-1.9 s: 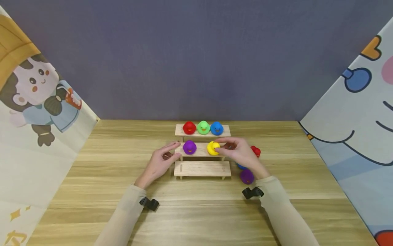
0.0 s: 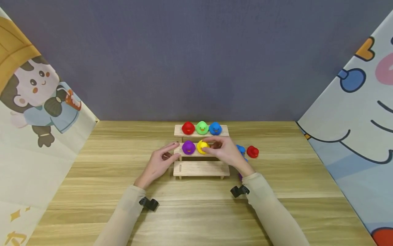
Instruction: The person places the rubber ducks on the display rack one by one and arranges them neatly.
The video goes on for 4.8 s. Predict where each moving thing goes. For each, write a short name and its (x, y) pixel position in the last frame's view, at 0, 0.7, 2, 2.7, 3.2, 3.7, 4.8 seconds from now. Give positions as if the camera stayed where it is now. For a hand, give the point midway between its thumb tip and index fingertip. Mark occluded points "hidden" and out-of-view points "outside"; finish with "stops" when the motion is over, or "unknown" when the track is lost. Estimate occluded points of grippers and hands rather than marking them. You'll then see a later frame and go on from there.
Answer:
right hand: (204, 146) (204, 146) (222, 145) (235, 147) (244, 148) (251, 148) (261, 150)

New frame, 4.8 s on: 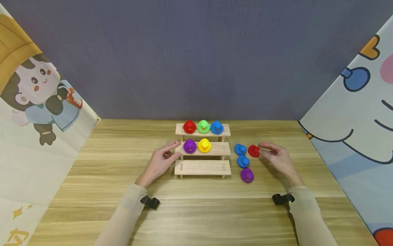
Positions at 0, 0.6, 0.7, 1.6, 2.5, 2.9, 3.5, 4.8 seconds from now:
red rubber duck: (254, 151) (254, 151) (254, 151) (255, 150) (254, 149) (251, 148) (247, 147) (236, 147)
right hand: (262, 149) (259, 150) (259, 150) (261, 148) (260, 146) (257, 146) (253, 145) (242, 146)

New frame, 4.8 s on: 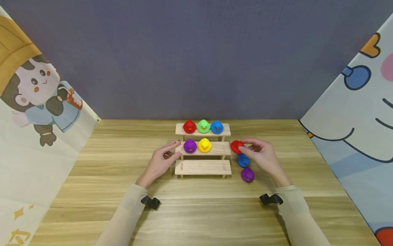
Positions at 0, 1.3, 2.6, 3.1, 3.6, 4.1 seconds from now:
red rubber duck: (236, 147) (224, 146) (218, 145) stops
right hand: (242, 145) (229, 145) (221, 145) (220, 145) (221, 145) (227, 142)

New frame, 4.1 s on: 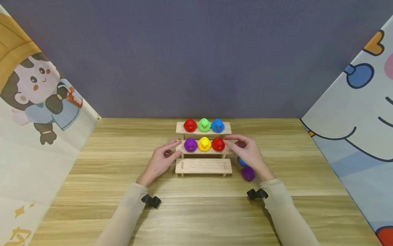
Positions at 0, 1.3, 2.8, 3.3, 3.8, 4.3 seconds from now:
right hand: (228, 141) (243, 154) (253, 168) (253, 174) (253, 175) (252, 172)

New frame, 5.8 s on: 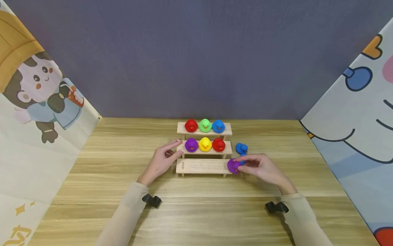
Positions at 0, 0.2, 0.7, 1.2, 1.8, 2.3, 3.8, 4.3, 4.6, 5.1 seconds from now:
purple rubber duck: (234, 166) (232, 166) (224, 166) (218, 165) (211, 166) (206, 166) (193, 166) stops
right hand: (239, 166) (236, 166) (228, 165) (222, 165) (215, 167) (209, 167) (194, 165) (192, 165) (192, 165) (196, 164)

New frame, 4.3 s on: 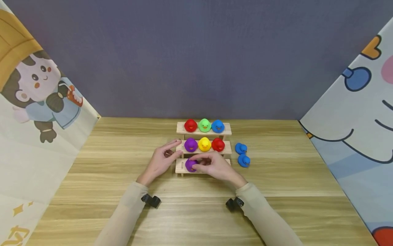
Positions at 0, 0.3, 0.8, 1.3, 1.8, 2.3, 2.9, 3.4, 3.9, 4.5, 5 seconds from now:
right hand: (192, 165) (192, 165) (195, 164) (204, 164) (210, 163) (218, 163) (228, 162) (236, 160) (243, 156) (248, 155) (249, 159)

